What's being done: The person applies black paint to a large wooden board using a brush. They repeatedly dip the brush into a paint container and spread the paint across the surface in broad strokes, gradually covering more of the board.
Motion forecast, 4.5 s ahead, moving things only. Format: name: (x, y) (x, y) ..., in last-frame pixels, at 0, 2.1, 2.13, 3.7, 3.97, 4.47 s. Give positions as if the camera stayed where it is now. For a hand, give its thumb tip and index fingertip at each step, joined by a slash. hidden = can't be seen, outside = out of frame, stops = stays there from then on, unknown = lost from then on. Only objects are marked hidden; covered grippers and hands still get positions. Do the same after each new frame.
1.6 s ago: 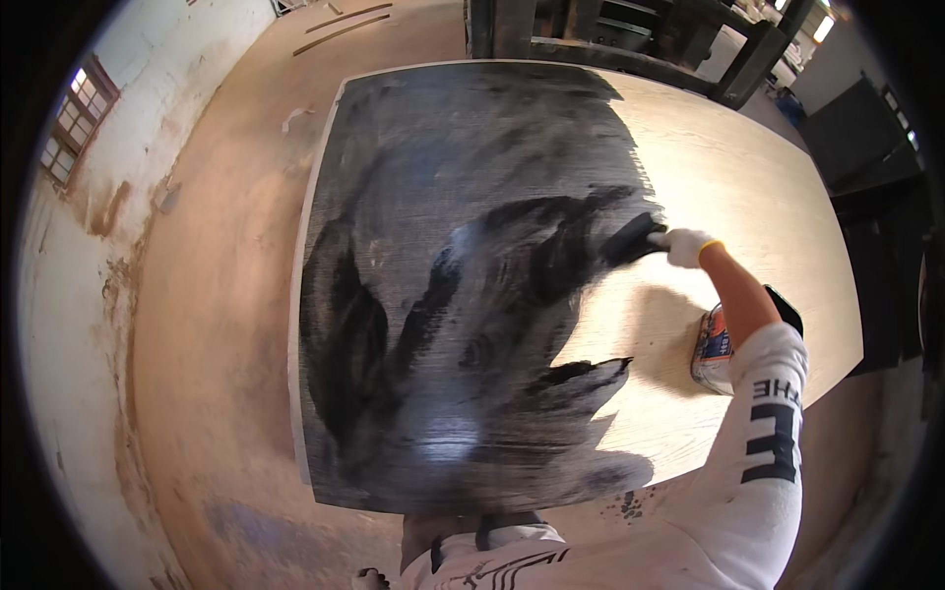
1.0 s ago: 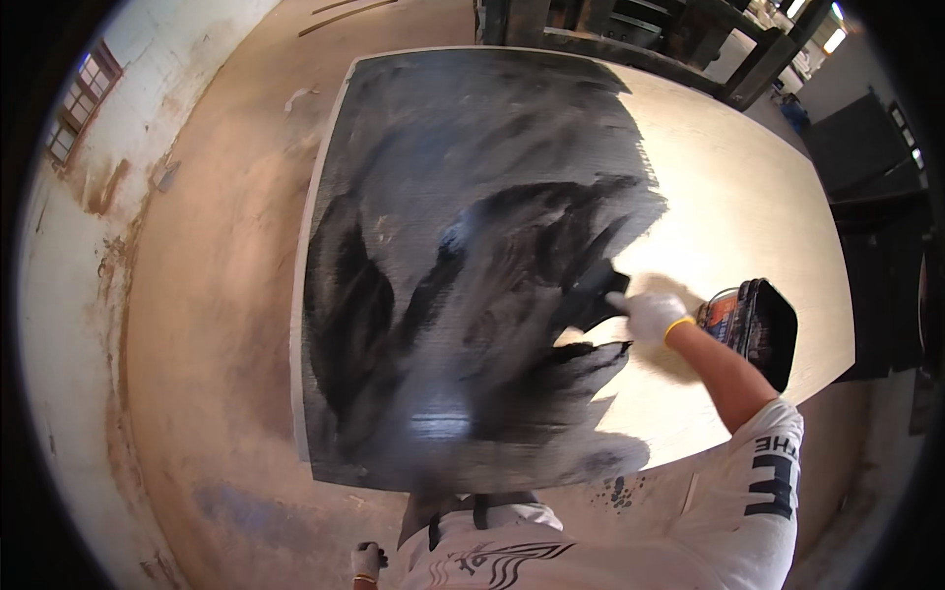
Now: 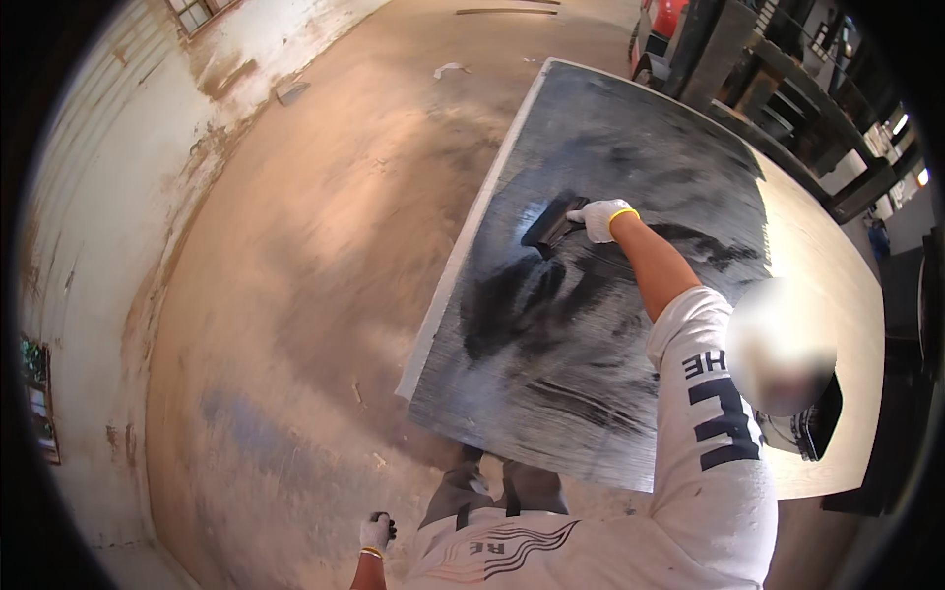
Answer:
wide black paintbrush: (555, 221) (467, 335) (474, 329) (670, 329) (655, 329) (681, 354)
left hand: (386, 514)/(388, 513) (425, 345)/(434, 325) (430, 337)/(442, 317) (660, 340)/(655, 317) (647, 348)/(635, 327) (675, 374)/(661, 353)
right hand: (599, 233)/(570, 217) (524, 491)/(525, 467) (539, 501)/(541, 478) (641, 575)/(643, 568) (671, 553)/(673, 544) (750, 497)/(743, 489)

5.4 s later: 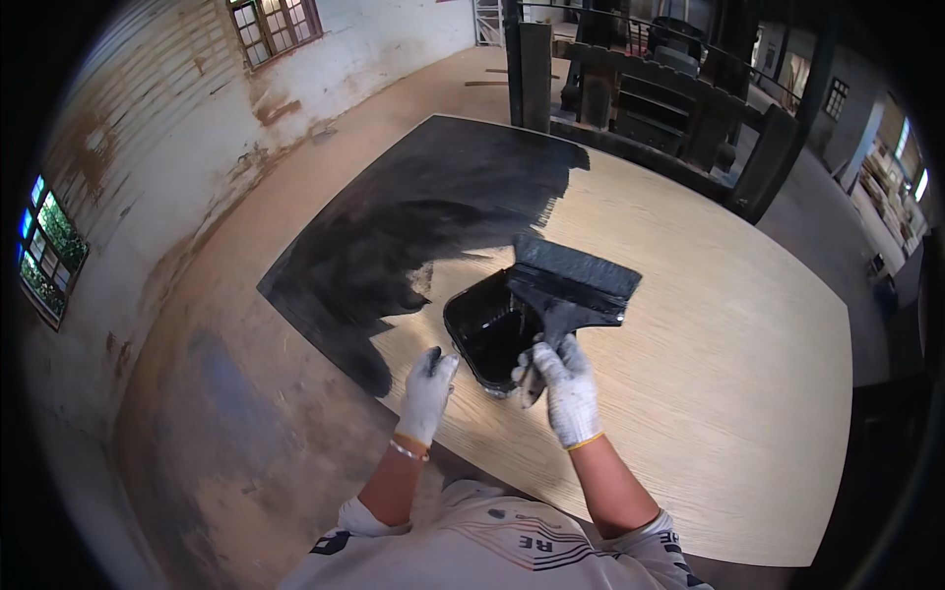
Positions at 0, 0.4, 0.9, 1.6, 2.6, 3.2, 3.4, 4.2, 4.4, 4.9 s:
wide black paintbrush: (570, 294) (666, 333) (657, 348) (752, 465) (833, 447) (710, 359) (635, 283) (620, 329) (735, 366) (752, 330)
square bucket of black paint: (493, 332) (514, 331) (621, 360) (776, 460) (796, 458) stops
left hand: (453, 358)/(451, 349) (480, 352)/(491, 347) (594, 380)/(595, 372) (760, 462)/(754, 461) (725, 452)/(715, 444) (492, 408)/(484, 385) (494, 412)/(484, 389) (501, 378)/(502, 355) (506, 348)/(507, 327) (495, 347)/(499, 322)
right hand: (536, 348)/(531, 346) (653, 377)/(648, 373) (685, 380)/(687, 368) (768, 450)/(768, 448) (848, 491)/(853, 479) (729, 377)/(730, 363) (655, 299)/(656, 288) (635, 354)/(644, 350) (731, 378)/(734, 381) (748, 337)/(749, 336)

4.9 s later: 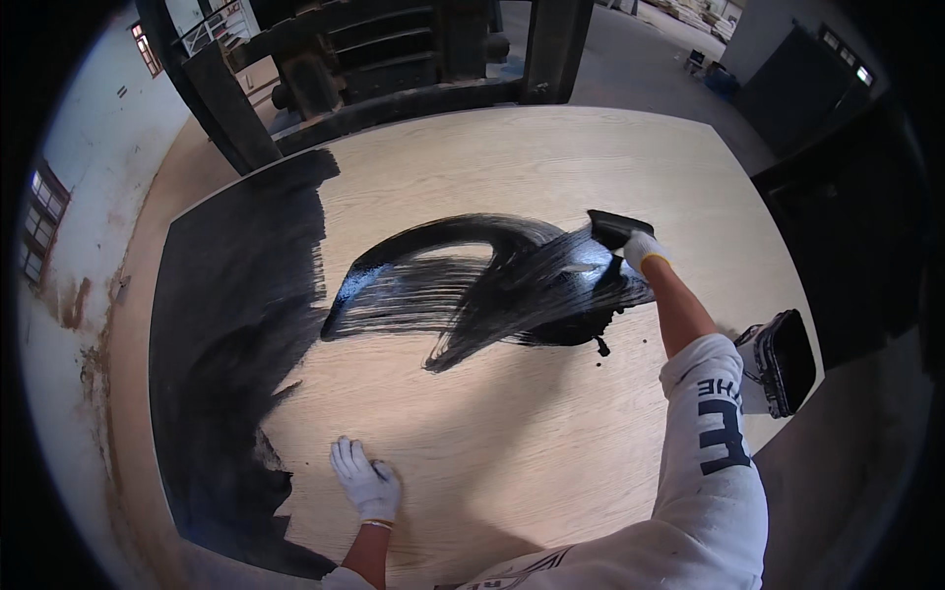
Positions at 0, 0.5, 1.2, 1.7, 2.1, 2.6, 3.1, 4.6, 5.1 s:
wide black paintbrush: (620, 232) (523, 243) (670, 249) (514, 236) (521, 237) (352, 294) (344, 250) (509, 245) (420, 321)
left hand: (375, 469)/(355, 446) (366, 472)/(347, 450) (376, 464)/(357, 442) (376, 471)/(355, 451) (385, 469)/(362, 449) stops
right hand: (620, 244)/(619, 238) (556, 262)/(554, 259) (674, 262)/(673, 261) (537, 243)/(536, 233) (518, 244)/(523, 240) (374, 293)/(377, 281) (359, 260)/(366, 253) (508, 273)/(516, 265) (464, 326)/(468, 315)

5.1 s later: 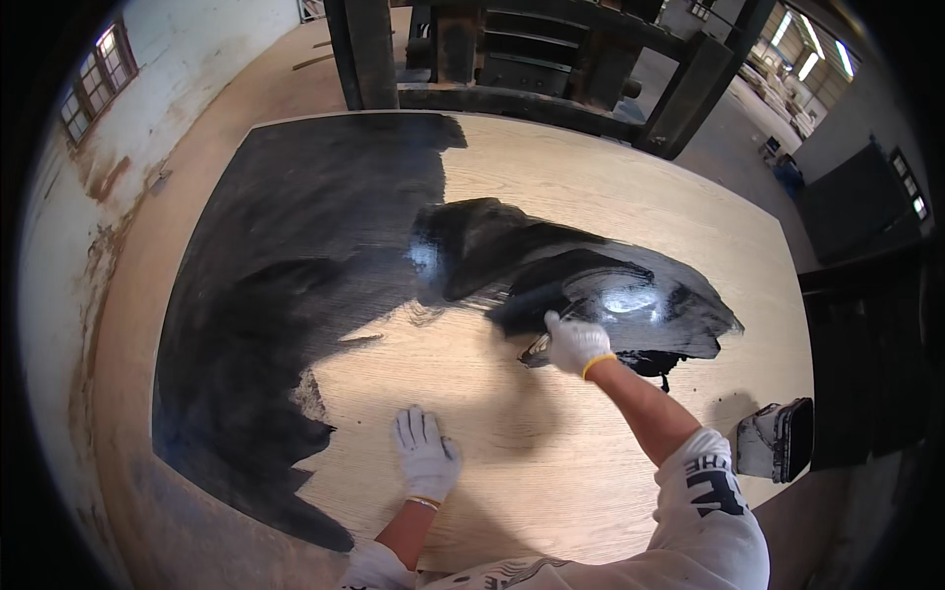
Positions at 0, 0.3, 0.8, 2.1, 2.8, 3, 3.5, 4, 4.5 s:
wide black paintbrush: (529, 313) (625, 291) (415, 313) (403, 353) (396, 340) (471, 315) (497, 313) (445, 316) (360, 351)
left hand: (449, 442)/(430, 416) (454, 442)/(436, 417) (452, 438)/(436, 413) (464, 438)/(442, 414) (471, 449)/(463, 421) (472, 452)/(465, 423) (469, 450)/(463, 424) (477, 451)/(469, 424) (482, 450)/(468, 419)
right hand: (572, 331)/(573, 322) (642, 314)/(635, 292) (473, 304)/(445, 295) (433, 357)/(426, 334) (411, 358)/(417, 341) (477, 342)/(487, 338) (495, 347)/(507, 340) (453, 343)/(461, 335) (381, 366)/(393, 358)

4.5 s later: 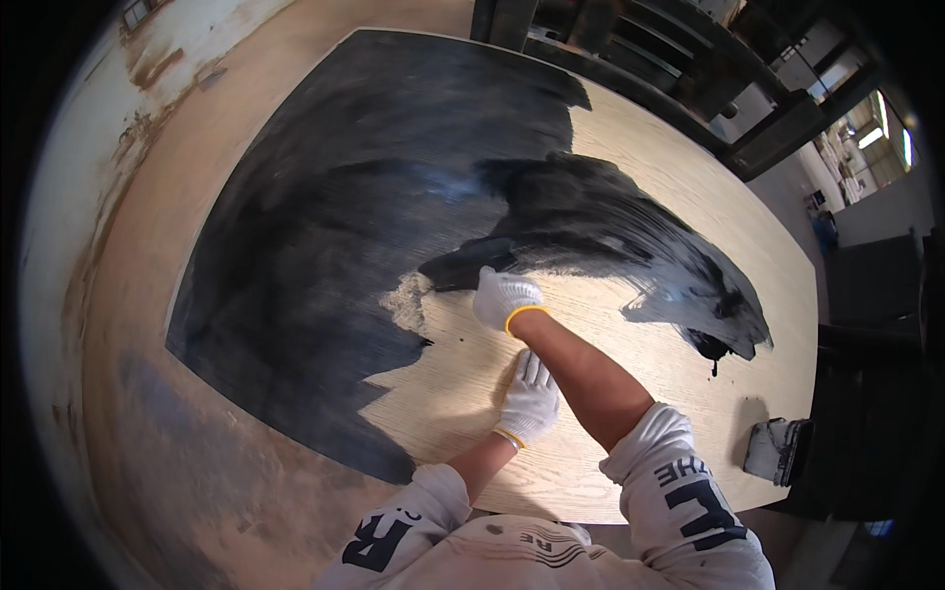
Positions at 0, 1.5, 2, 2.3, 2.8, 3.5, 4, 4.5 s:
wide black paintbrush: (468, 267) (711, 355) (744, 368) (740, 352) (763, 344) (761, 308) (767, 338) (758, 321)
left hand: (560, 392)/(554, 358) (545, 403)/(539, 375) (535, 404)/(534, 375) (536, 407)/(540, 378) stops
right hand: (490, 287)/(499, 282) (718, 373)/(713, 369) (750, 384)/(746, 379) (758, 371)/(753, 367) (775, 361)/(772, 353) (766, 319)/(762, 316) (777, 352)/(774, 350) (775, 337)/(773, 337)

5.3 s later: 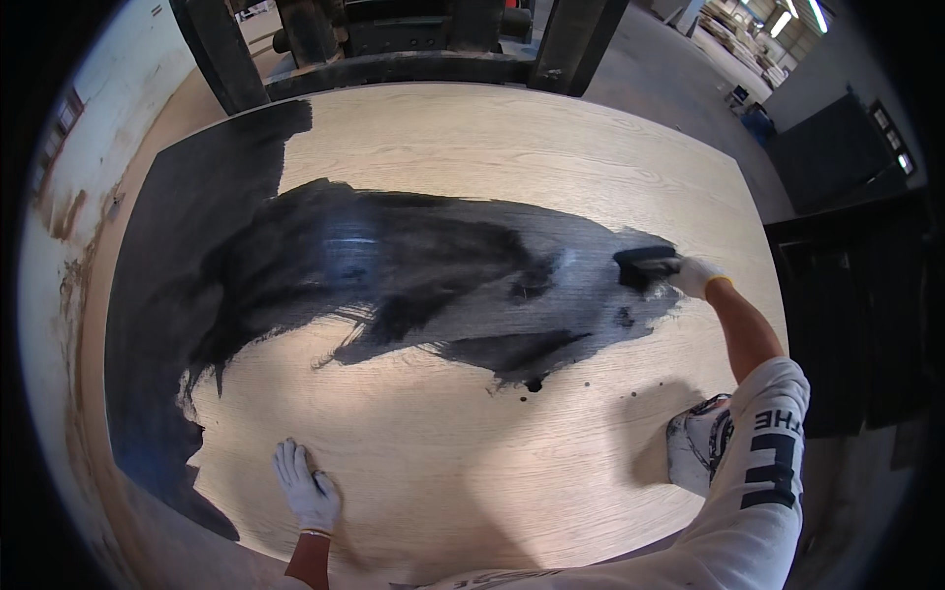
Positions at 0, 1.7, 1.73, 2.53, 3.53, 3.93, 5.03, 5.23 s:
wide black paintbrush: (647, 264) (466, 318) (494, 312) (318, 327) (360, 348) (362, 314) (293, 380) (461, 371)
left hand: (319, 474)/(301, 447) (334, 470)/(311, 444) (335, 470)/(311, 443) (339, 468)/(316, 442) (349, 466)/(323, 438) (359, 467)/(334, 438) (351, 467)/(334, 442) (344, 482)/(329, 458)
right hand: (678, 279)/(671, 271) (514, 334)/(502, 305) (537, 324)/(528, 296) (349, 329)/(343, 306) (379, 375)/(398, 356) (371, 339)/(388, 332) (316, 411)/(320, 374) (475, 410)/(483, 379)

